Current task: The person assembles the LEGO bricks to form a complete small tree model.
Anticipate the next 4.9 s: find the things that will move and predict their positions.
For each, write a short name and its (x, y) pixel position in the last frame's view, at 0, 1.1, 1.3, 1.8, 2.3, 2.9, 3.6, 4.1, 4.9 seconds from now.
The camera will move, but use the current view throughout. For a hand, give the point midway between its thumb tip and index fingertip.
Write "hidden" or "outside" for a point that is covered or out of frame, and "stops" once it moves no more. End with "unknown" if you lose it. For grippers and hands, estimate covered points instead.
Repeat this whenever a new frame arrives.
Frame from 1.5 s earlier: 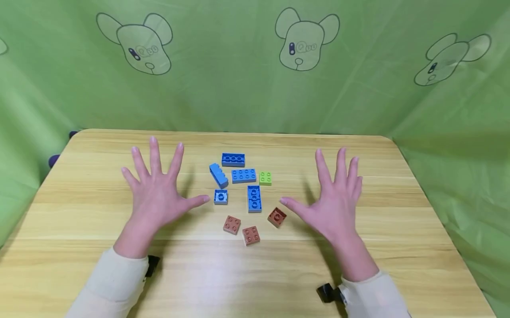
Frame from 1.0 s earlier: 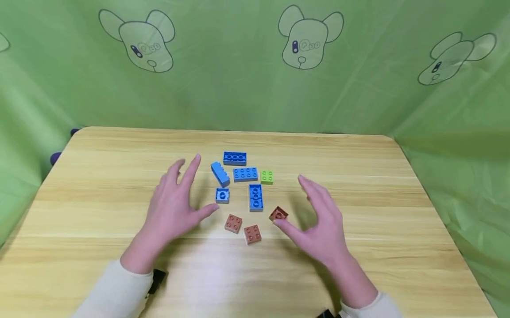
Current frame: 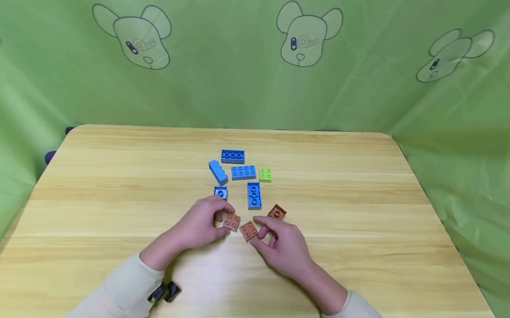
brown 2x2 brick: (232, 222) (239, 220) (241, 221) (245, 220) (245, 220) (246, 221) (247, 217) (247, 218) hidden
brown 2x2 brick: (277, 213) (277, 213) (277, 213) (277, 213) (277, 213) (277, 213) (275, 215) (269, 214) (248, 216)
left hand: (245, 222) (251, 221) (254, 222) (260, 219) stops
right hand: (265, 229) (259, 221) (259, 221) (259, 221) (261, 225) (292, 215) (287, 216) (279, 215) (256, 214)

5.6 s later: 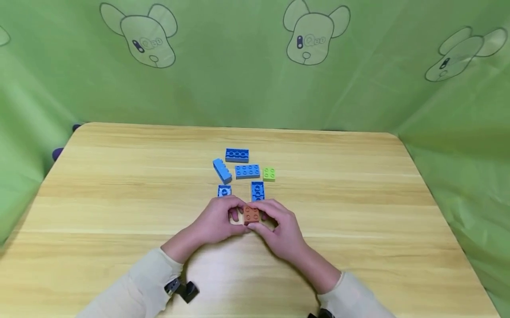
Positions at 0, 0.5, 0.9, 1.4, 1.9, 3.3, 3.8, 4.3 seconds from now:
blue 2x4 brick: (222, 170) (222, 170) (222, 170) (220, 171) (213, 173) (236, 210) stops
left hand: (262, 219) (243, 192) (231, 162) (235, 165) (223, 170) (256, 212) (256, 213) (260, 213)
right hand: (260, 213) (262, 213) (262, 213) (262, 212) (262, 213) (261, 213) (261, 213) (277, 209)

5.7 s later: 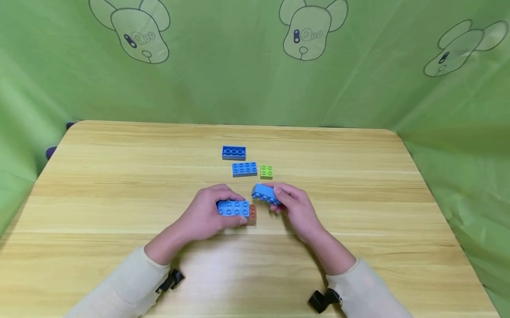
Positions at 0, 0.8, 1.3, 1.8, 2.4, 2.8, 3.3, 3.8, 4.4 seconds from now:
brown 2x2 brick: (252, 222) hidden hidden hidden (252, 215) (256, 206) (257, 202) stops
brown 2x2 brick: (252, 224) (252, 223) (251, 223) (252, 222) (251, 218) (255, 211) (257, 206) stops
blue 2x4 brick: (233, 208) (234, 208) (234, 208) (234, 208) (236, 202) (244, 194) (246, 190) stops
blue 2x4 brick: (266, 194) (265, 210) (266, 207) (265, 208) (268, 204) (274, 196) (276, 192) stops
blue 2x4 brick: (245, 169) (245, 169) (245, 169) (245, 169) (245, 169) (245, 169) (245, 169) (240, 169) (226, 161)
left hand: (259, 211) (259, 211) (259, 211) (259, 211) (255, 200) (234, 174) (249, 170) (247, 171) (247, 159)
right hand: (281, 185) (280, 197) (277, 206) (271, 208) (281, 205) (287, 197) (289, 191) stops

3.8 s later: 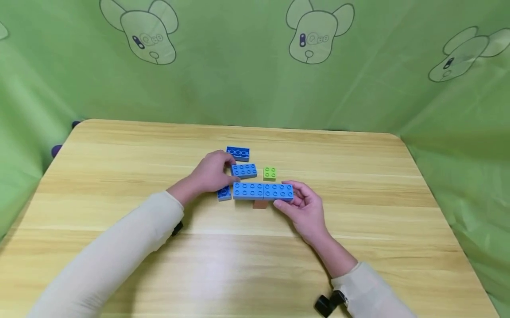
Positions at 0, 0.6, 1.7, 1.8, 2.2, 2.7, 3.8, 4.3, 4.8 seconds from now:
blue 2x4 brick: (249, 191) (249, 190) (249, 190) (251, 191) (237, 187) (237, 187) (242, 193) (243, 192) (251, 195)
blue 2x4 brick: (244, 170) (231, 162) (242, 168) (246, 172) (256, 184) (256, 185) (255, 185) (255, 186) (251, 183)
blue 2x2 brick: (224, 193) (224, 193) hidden hidden hidden hidden (223, 193) (223, 168) (263, 170)
left hand: (250, 172) (251, 161) (260, 166) (264, 169) (271, 185) (272, 188) (238, 195) (241, 167) (276, 171)

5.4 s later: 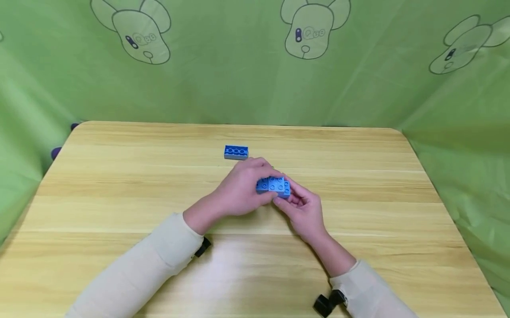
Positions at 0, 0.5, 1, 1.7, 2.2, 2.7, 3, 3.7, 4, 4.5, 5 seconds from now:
blue 2x4 brick: (262, 185) (265, 185) (266, 187) (258, 187) (254, 183) (254, 183) (254, 183) (242, 180) (243, 181) stops
blue 2x4 brick: (236, 153) (236, 153) (236, 153) (236, 153) (236, 153) (225, 146) (233, 148) (261, 177) stops
left hand: (292, 184) (291, 185) (291, 186) (278, 164) (246, 153) (242, 150) (253, 147) (280, 179) stops

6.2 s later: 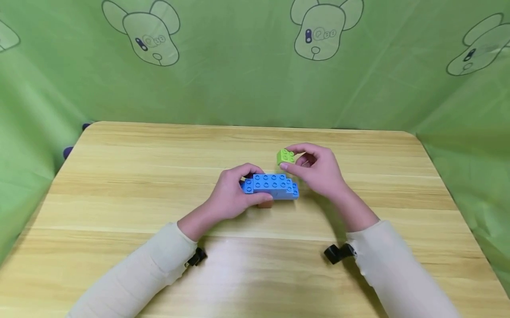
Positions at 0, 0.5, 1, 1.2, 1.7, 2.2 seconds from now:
blue 2x4 brick: hidden hidden hidden hidden (246, 196) (247, 184)
blue 2x4 brick: (288, 196) (282, 198) (284, 196) (285, 196) (286, 195) (278, 186)
blue 2x4 brick: (249, 186) (250, 186) (249, 186) (250, 186) (252, 191) (255, 178)
blue 2x4 brick: (270, 182) (262, 183) (259, 182) (259, 182) (261, 183) (264, 172)
blue 2x2 brick: (289, 186) (287, 185) (284, 183) (284, 183) (288, 186) (280, 177)
lime green 2x2 brick: (285, 158) (276, 174) (271, 178) (271, 177) (271, 179) (266, 162)
left hand: (280, 187) (280, 187) (280, 186) (279, 187) (263, 190) (256, 180)
right hand: (296, 158) (285, 176) (278, 180) (278, 181) (295, 188) (299, 181)

